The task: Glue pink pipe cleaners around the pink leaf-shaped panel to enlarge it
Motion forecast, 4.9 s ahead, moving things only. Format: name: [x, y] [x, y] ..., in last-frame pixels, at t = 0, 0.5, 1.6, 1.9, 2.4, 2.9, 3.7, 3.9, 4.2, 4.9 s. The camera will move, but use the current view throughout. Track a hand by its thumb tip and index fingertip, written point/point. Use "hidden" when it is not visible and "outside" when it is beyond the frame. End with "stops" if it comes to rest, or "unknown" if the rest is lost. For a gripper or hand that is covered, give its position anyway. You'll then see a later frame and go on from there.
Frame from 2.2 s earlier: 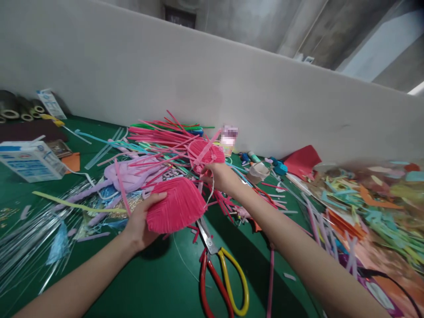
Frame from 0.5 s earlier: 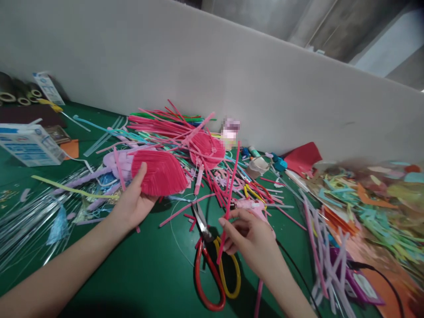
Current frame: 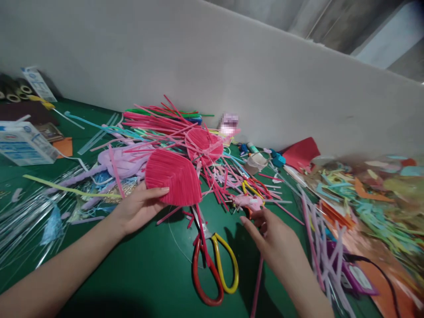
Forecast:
pink leaf-shaped panel on wire frame with handle: [172, 178] [176, 183] [182, 189] [183, 189] [183, 190] [184, 191] [164, 171] [168, 175] [171, 178] [174, 185]
long hot-pink pipe cleaner: [201, 221] [201, 221] [201, 221] [201, 221] [201, 221] [201, 221] [201, 221] [201, 221] [200, 217] [232, 175]
left hand: [171, 188]/[172, 165] [174, 189]/[176, 168] [179, 190]/[182, 176] [179, 191]/[182, 176] [180, 192]/[181, 176] [181, 193]/[183, 180] [157, 170]/[163, 160] [162, 173]/[166, 163] [164, 175]/[169, 167] [163, 171]/[181, 173]
right hand: [242, 217]/[251, 220] [250, 212]/[259, 209] [247, 215]/[257, 232] [249, 215]/[256, 232] [248, 216]/[258, 232] [249, 213]/[256, 230] [252, 204]/[268, 207] [238, 206]/[244, 211] [198, 215]/[203, 219] [225, 183]/[230, 192]

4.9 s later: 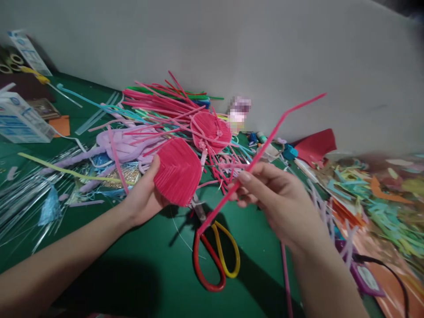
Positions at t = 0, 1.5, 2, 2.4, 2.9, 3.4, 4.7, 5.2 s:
pink leaf-shaped panel on wire frame with handle: [178, 172] [182, 178] [181, 182] [183, 189] [192, 202] [218, 188] [224, 186] [225, 187]
long hot-pink pipe cleaner: [255, 162] [218, 166] [220, 170] [231, 199] [238, 227] [253, 221] [265, 230] [266, 230]
left hand: [165, 155]/[186, 159] [188, 182]/[189, 165] [181, 173]/[187, 171] [176, 165]/[188, 173] [180, 167]/[198, 187] [192, 208]/[205, 182] [199, 204]/[204, 187] [197, 200]/[204, 188]
right hand: [240, 172]/[244, 183] [214, 168]/[219, 178] [258, 171]/[261, 173] [273, 240]/[254, 248] [218, 236]/[211, 231] [239, 218]/[234, 219] [234, 220]/[235, 219] [237, 221]/[236, 218]

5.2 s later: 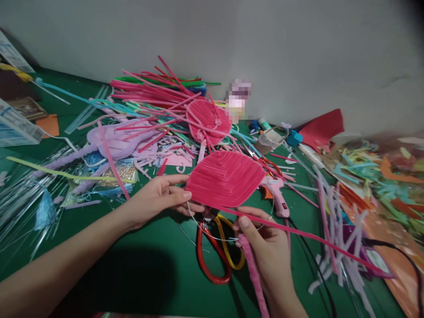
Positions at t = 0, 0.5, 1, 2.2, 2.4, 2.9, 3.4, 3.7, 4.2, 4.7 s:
left hand: [195, 195]/[203, 181] [195, 195]/[202, 177] [198, 197]/[203, 187] [200, 201]/[202, 187] [200, 200]/[201, 187] [195, 198]/[188, 191] [195, 194]/[187, 192] [196, 194]/[183, 200] [195, 196]/[179, 200] [197, 194]/[179, 200]

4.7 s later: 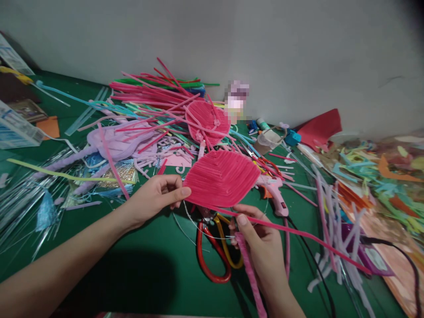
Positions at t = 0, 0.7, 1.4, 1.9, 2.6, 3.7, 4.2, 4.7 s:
pink leaf-shaped panel on wire frame with handle: [221, 179] [220, 180] [219, 182] [220, 181] [219, 181] [187, 168] stops
long hot-pink pipe cleaner: [268, 224] [268, 223] [268, 224] [269, 224] [269, 223] [237, 190] [236, 191] [241, 198]
pink hot glue gun: [272, 186] [272, 186] [272, 186] [272, 186] [272, 186] [269, 181] [268, 182] [288, 176]
left hand: [196, 194]/[179, 200] [192, 198]/[194, 198] [191, 197]/[195, 183] [193, 195]/[198, 193] [192, 199]/[197, 185] [186, 185]/[191, 181] [185, 191]/[192, 183] [187, 195]/[190, 184]
right hand: [237, 212]/[234, 208] [235, 214]/[233, 211] [235, 213]/[233, 210] [235, 213]/[234, 210] [236, 214]/[234, 210] [267, 185]/[279, 180] [264, 191]/[273, 190] [271, 184]/[292, 185]

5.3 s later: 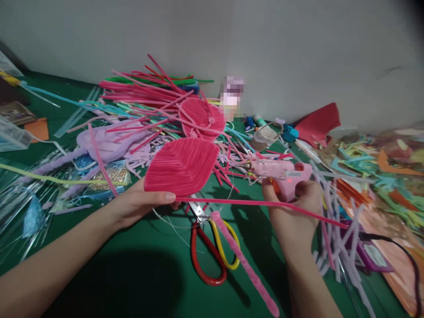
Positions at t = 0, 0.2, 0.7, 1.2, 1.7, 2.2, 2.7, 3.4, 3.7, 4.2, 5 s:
long hot-pink pipe cleaner: [242, 202] [246, 205] [261, 220] [260, 220] [260, 221] [258, 220] [260, 223] [257, 223] [249, 215] [231, 203] [244, 194]
pink hot glue gun: [282, 172] [284, 174] [255, 186] [253, 186] [253, 186] [255, 185] [253, 187] [254, 186] [283, 174] [266, 178] [270, 178]
left hand: [178, 198]/[181, 184] [179, 198]/[182, 186] [181, 200]/[184, 187] [181, 200]/[184, 187] [181, 199]/[185, 186] [181, 200]/[185, 185] [181, 201]/[184, 188] [181, 201]/[185, 186] [180, 201]/[184, 188] [181, 200]/[185, 184] [183, 197]/[185, 193]
right hand: [264, 181]/[290, 187] [264, 183]/[291, 189] [247, 195]/[272, 200] [246, 196]/[271, 200] [246, 197]/[269, 199] [248, 198]/[268, 198] [247, 199]/[267, 200] [247, 198]/[270, 201] [267, 185]/[285, 189] [259, 184]/[276, 184] [245, 194]/[239, 191]

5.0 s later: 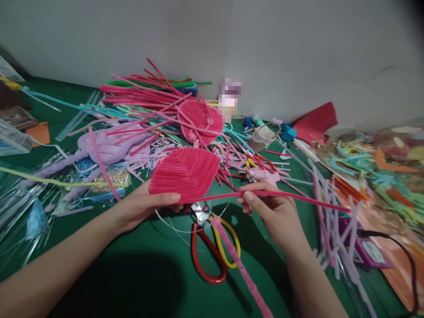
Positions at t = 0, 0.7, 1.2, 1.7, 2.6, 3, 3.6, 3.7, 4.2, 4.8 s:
long hot-pink pipe cleaner: [242, 193] [243, 194] [231, 189] [229, 194] [244, 189] [244, 188] [244, 185] stops
left hand: [184, 198]/[185, 193] [183, 207]/[188, 198] [179, 197]/[182, 187] [184, 202]/[187, 184] [179, 186]/[170, 157] [188, 198]/[175, 164] [187, 197]/[174, 160] [186, 195]/[172, 161] [186, 195]/[171, 160] [188, 198]/[169, 160]
right hand: [244, 193]/[238, 191] [242, 192]/[238, 191] [221, 206]/[215, 209] [203, 198]/[209, 214] [229, 188]/[241, 187] [231, 186]/[243, 186] stops

